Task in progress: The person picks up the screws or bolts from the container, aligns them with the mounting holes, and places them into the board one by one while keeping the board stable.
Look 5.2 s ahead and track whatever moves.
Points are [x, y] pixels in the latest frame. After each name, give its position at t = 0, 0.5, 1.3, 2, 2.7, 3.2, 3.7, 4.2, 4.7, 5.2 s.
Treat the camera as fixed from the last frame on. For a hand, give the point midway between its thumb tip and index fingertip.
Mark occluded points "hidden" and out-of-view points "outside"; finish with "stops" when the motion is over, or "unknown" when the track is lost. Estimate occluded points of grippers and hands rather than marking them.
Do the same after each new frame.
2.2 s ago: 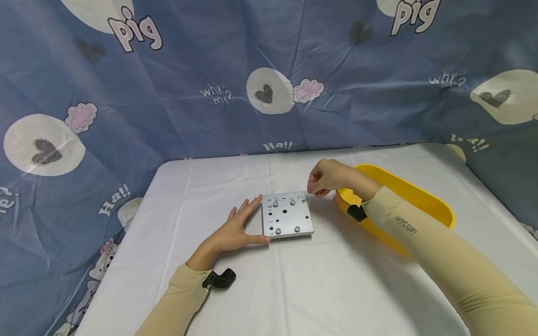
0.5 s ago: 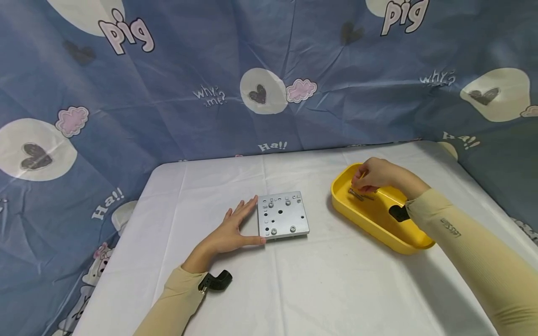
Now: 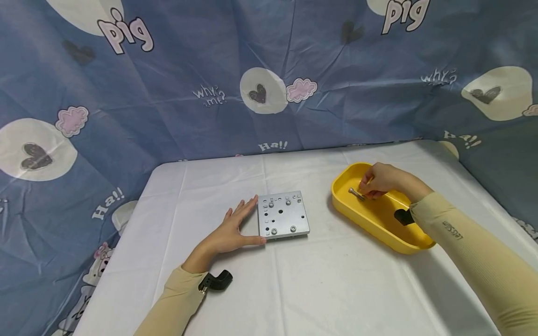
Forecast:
thin silver screw: hidden hidden hidden [372, 199] [370, 186] [362, 176] [349, 170] [337, 171] [326, 169] [308, 174]
right hand: [355, 192] [357, 196] [365, 202] [371, 204] [366, 187] [358, 175] [346, 170] [336, 169] [324, 168] [306, 172]

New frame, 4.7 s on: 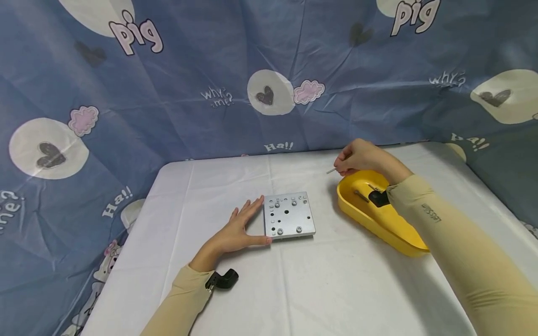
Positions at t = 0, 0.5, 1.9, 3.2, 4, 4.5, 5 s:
thin silver screw: [332, 171] [315, 175] [285, 196] stops
right hand: [331, 169] [313, 174] [282, 191] [286, 189] [323, 177] [348, 178] [366, 187]

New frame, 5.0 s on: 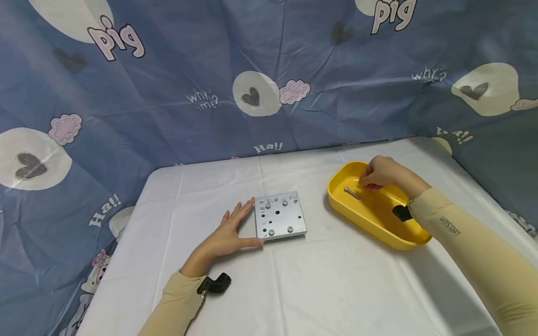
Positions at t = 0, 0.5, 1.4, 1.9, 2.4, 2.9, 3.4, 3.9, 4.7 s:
thin silver screw: [362, 185] [362, 185] [357, 188] [353, 188] [346, 178] [331, 171] [312, 173] [294, 178] [278, 191]
right hand: [355, 184] [358, 190] [356, 193] [354, 190] [346, 176] [329, 168] [310, 170] [292, 175] [276, 187]

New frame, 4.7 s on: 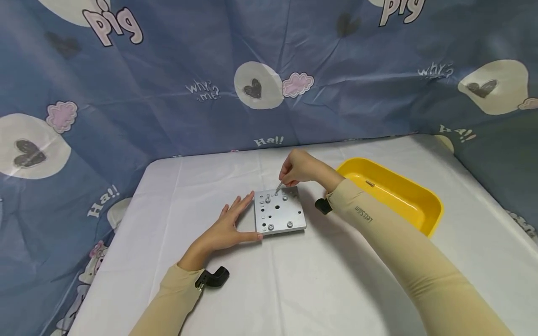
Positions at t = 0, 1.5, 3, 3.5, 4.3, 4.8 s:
thin silver screw: [279, 187] [263, 193] stops
right hand: [277, 182] [260, 189] [255, 192] [255, 193] [275, 184] [297, 178]

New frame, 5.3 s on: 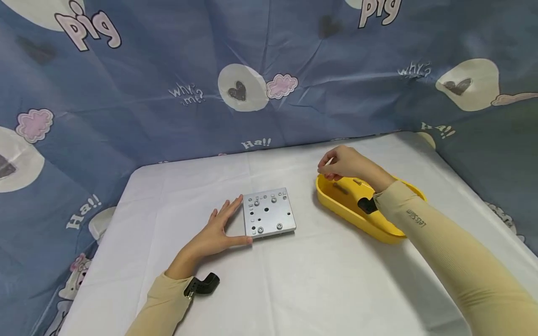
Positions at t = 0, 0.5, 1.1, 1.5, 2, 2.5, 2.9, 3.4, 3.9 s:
short silver screw: [357, 181] [357, 181] [357, 181] [357, 181] [353, 185] [352, 187] [352, 188] [350, 184] [347, 177]
right hand: [315, 172] [338, 173] [351, 183] [351, 185] [352, 186] [351, 189] [350, 190] [349, 188] [346, 180]

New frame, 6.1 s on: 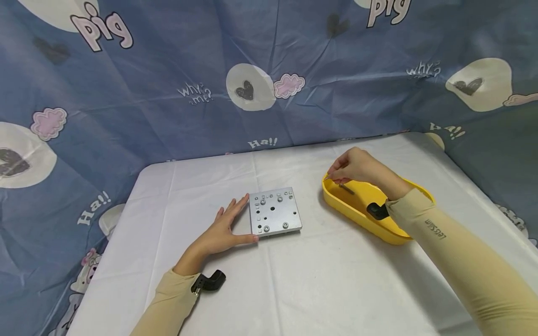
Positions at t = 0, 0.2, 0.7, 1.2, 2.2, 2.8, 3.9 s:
short silver screw: [328, 177] [324, 179] [317, 184] [307, 193] [296, 210] stops
right hand: [323, 177] [320, 179] [313, 184] [304, 193] [293, 208] [290, 210] [314, 186]

